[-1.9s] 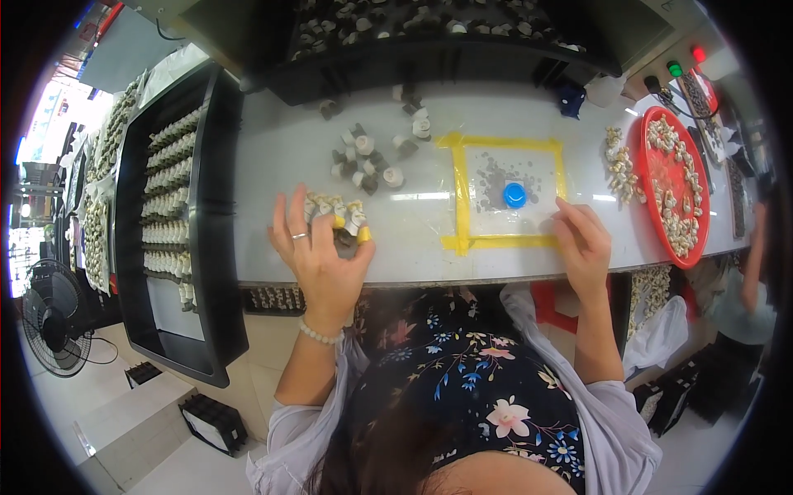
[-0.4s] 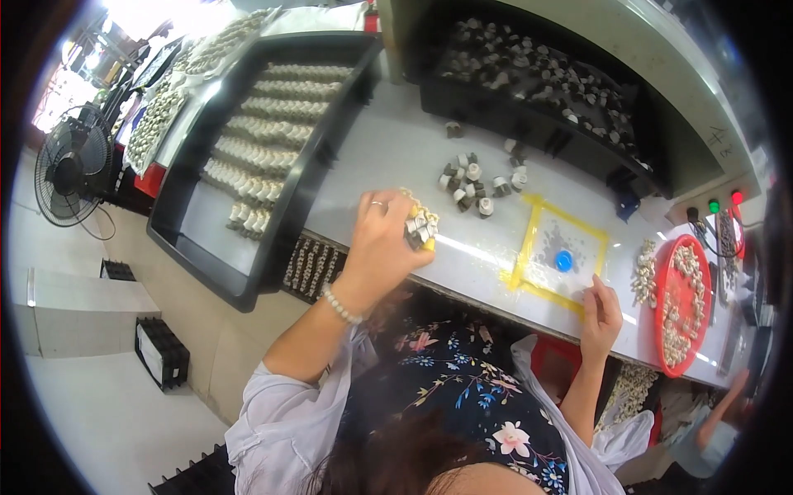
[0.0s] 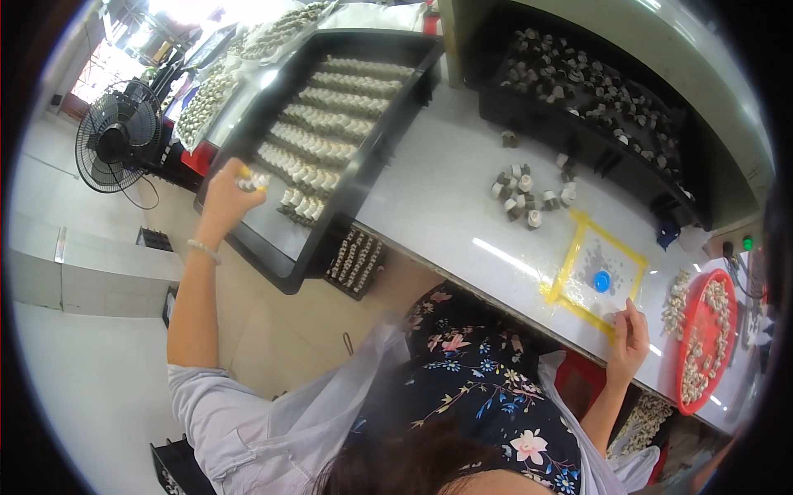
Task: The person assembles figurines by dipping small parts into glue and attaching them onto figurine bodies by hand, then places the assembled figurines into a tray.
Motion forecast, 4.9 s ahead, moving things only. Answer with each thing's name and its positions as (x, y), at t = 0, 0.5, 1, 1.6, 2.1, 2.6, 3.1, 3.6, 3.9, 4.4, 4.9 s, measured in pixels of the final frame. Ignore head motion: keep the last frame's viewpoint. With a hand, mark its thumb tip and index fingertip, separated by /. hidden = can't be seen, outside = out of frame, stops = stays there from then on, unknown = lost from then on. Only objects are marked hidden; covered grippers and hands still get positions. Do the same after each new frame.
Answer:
bunch of assembled figurines: (254, 182) (273, 187) (268, 186) (271, 186) hidden hidden hidden hidden hidden hidden hidden
grey and white figurine body: hidden hidden hidden hidden hidden (473, 199) (491, 209) (550, 269) (555, 280) (555, 282) (565, 291)
small cream figurine top: hidden hidden hidden hidden hidden hidden (640, 309) (611, 308) (611, 312) (602, 285) (603, 281)
left hand: (263, 191)/(247, 172) (277, 193)/(264, 181) (265, 189)/(257, 184) (268, 194)/(262, 183) (329, 188)/(324, 154) (468, 208)/(481, 188) (487, 225)/(491, 194) (540, 278)/(558, 251) (549, 289)/(559, 262) (544, 290)/(556, 268) (553, 300)/(563, 280)
right hand: (620, 321)/(627, 302) (621, 322)/(627, 303) (621, 321)/(627, 302) (621, 321)/(626, 302) (618, 323)/(624, 306) (671, 335)/(680, 322) (640, 318)/(649, 306) (613, 320)/(619, 306) (608, 322)/(615, 306) (602, 296)/(604, 280) (604, 295)/(607, 279)

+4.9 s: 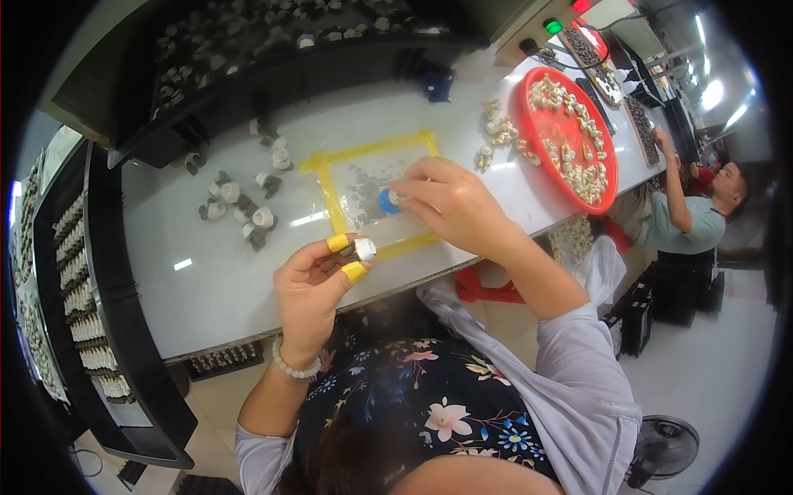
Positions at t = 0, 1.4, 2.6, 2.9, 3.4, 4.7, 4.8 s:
grey and white figurine body: (359, 250) (260, 283) (191, 286) stops
small cream figurine top: (395, 197) (277, 269) (209, 267) stops
grey and white figurine body: hidden (248, 238) (306, 252) (322, 252) (357, 245) (225, 283) (215, 281)
small cream figurine top: hidden (486, 160) (396, 198) (396, 199) (396, 215) (228, 266) (217, 264)
left hand: (358, 267)/(349, 239) (266, 297)/(253, 283) (309, 273)/(320, 261) (319, 272)/(311, 241) (356, 262)/(350, 236) (230, 304)/(225, 289) (221, 305)/(214, 289)
right hand: (409, 206)/(398, 190) (476, 172)/(477, 158) (407, 207)/(400, 195) (416, 208)/(396, 198) (407, 227)/(397, 202) (510, 151)/(504, 139) (506, 150)/(500, 139)

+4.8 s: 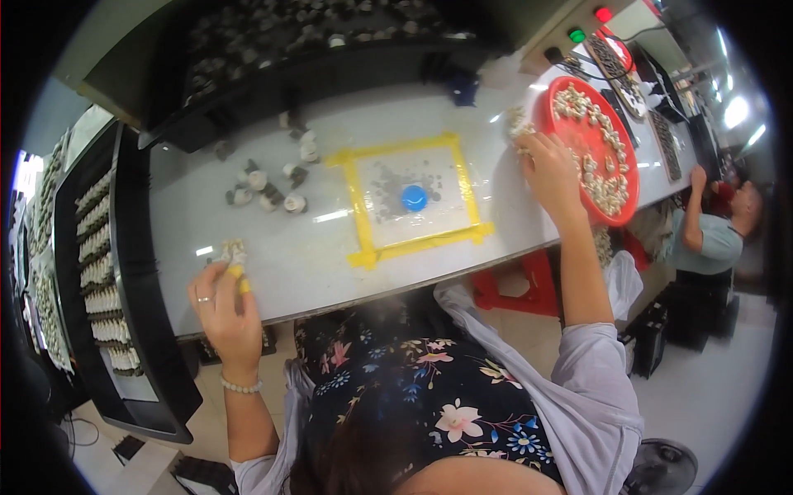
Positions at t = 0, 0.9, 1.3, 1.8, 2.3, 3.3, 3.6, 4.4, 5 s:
grey and white figurine body: hidden (333, 237) (353, 249) (366, 266) (381, 246) (379, 243) (386, 238) (343, 276) (337, 282)
small cream figurine top: hidden (454, 197) (453, 186) (417, 199) (416, 200) (394, 236) (400, 232) (345, 255) (349, 264)
left hand: (238, 291)/(232, 274) (323, 254)/(326, 228) (341, 267)/(345, 243) (357, 283)/(363, 265) (378, 265)/(375, 236) (375, 258)/(373, 238) (385, 256)/(382, 230) (336, 282)/(339, 254) (336, 295)/(324, 268)
right hand: (526, 157)/(521, 145) (455, 204)/(459, 189) (455, 194)/(452, 174) (430, 207)/(418, 189) (426, 207)/(416, 195) (406, 246)/(388, 225) (413, 243)/(396, 217) (369, 259)/(347, 243) (386, 255)/(367, 239)

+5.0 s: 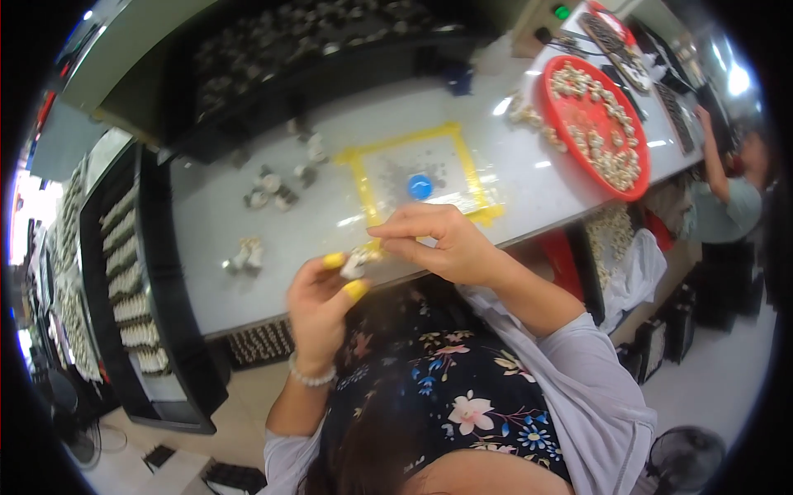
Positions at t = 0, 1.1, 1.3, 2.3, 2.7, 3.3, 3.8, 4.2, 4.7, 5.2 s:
grey and white figurine body: (351, 271) hidden hidden (263, 266) stops
small cream figurine top: (363, 254) hidden hidden (273, 248) stops
grey and white figurine body: hidden hidden hidden (382, 232) (386, 229) (393, 230) (397, 236) (393, 237) (400, 241) (390, 251)
small cream figurine top: hidden (516, 121) (466, 179) (423, 187) (422, 187) (411, 217) (411, 225) (410, 226) (412, 236) (406, 235)
left hand: (352, 285)/(339, 260) (288, 226)/(274, 203) (290, 219)/(284, 195) (383, 248)/(374, 221) (388, 249)/(377, 219) (391, 248)/(381, 223) (390, 252)/(391, 229) (391, 251)/(391, 221) (381, 239)/(399, 227) (379, 260)/(383, 244)
right hand: (396, 242)/(377, 228) (518, 126)/(515, 118) (474, 181)/(469, 169) (433, 195)/(425, 183) (430, 196)/(425, 185) (422, 230)/(407, 206) (422, 238)/(407, 212) (424, 237)/(406, 212) (423, 246)/(404, 223) (449, 215)/(437, 189)

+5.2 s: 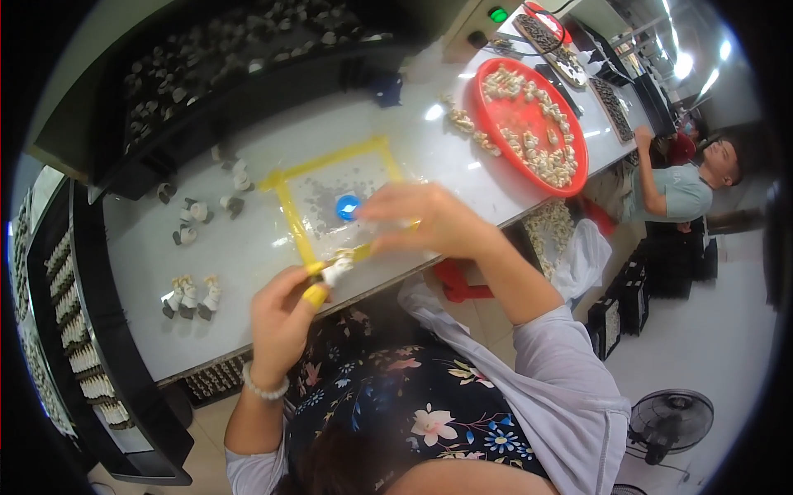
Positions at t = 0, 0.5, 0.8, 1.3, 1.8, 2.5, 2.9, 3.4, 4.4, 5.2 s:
grey and white figurine body: (187, 308) (187, 308) (187, 308) (180, 295) (180, 292) hidden hidden hidden hidden hidden
grey and white figurine body: (328, 277) (225, 305) (214, 305) (214, 305) (211, 308) (219, 292) (211, 301) (227, 296) (238, 311) hidden
small cream figurine top: (343, 259) (226, 286) (220, 283) (220, 283) (218, 289) (223, 269) (216, 279) (228, 272) (237, 283) hidden
small cream figurine top: hidden hidden (459, 131) (429, 180) (423, 175) (434, 169) (429, 175) (431, 168) (428, 167) (433, 176)
left hand: (318, 288)/(321, 270) (237, 316)/(219, 305) (228, 311)/(198, 305) (179, 317)/(163, 297) (197, 310)/(173, 285) (234, 298)/(207, 272) (226, 308)/(189, 285) (238, 299)/(212, 275) (248, 317)/(222, 301) (105, 413)/(96, 418)
right hand: (385, 234)/(371, 208) (470, 124)/(470, 118) (455, 141)/(449, 128) (428, 168)/(424, 159) (428, 166)/(424, 159) (439, 158)/(433, 153) (432, 165)/(426, 160) (435, 157)/(428, 154) (430, 154)/(424, 150) (437, 164)/(429, 160)

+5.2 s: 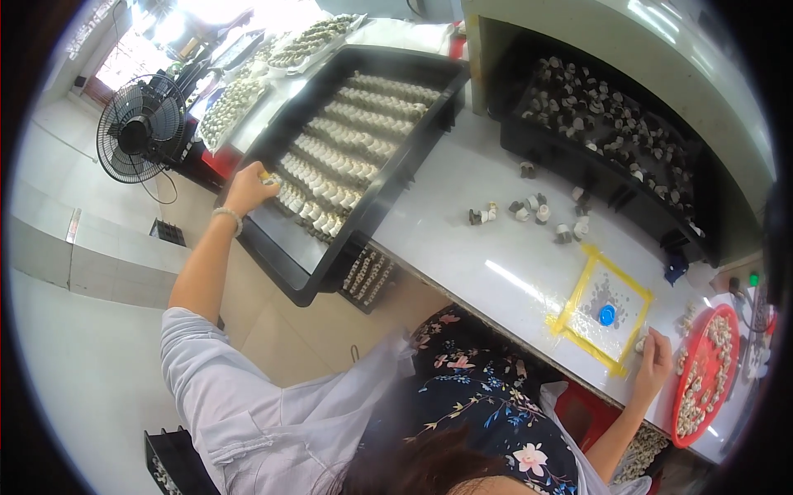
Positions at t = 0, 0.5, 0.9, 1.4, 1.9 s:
left hand: (277, 187)/(262, 178) (273, 190)/(266, 174) (272, 188)/(269, 176) (263, 187)/(260, 185) (253, 188)/(253, 186)

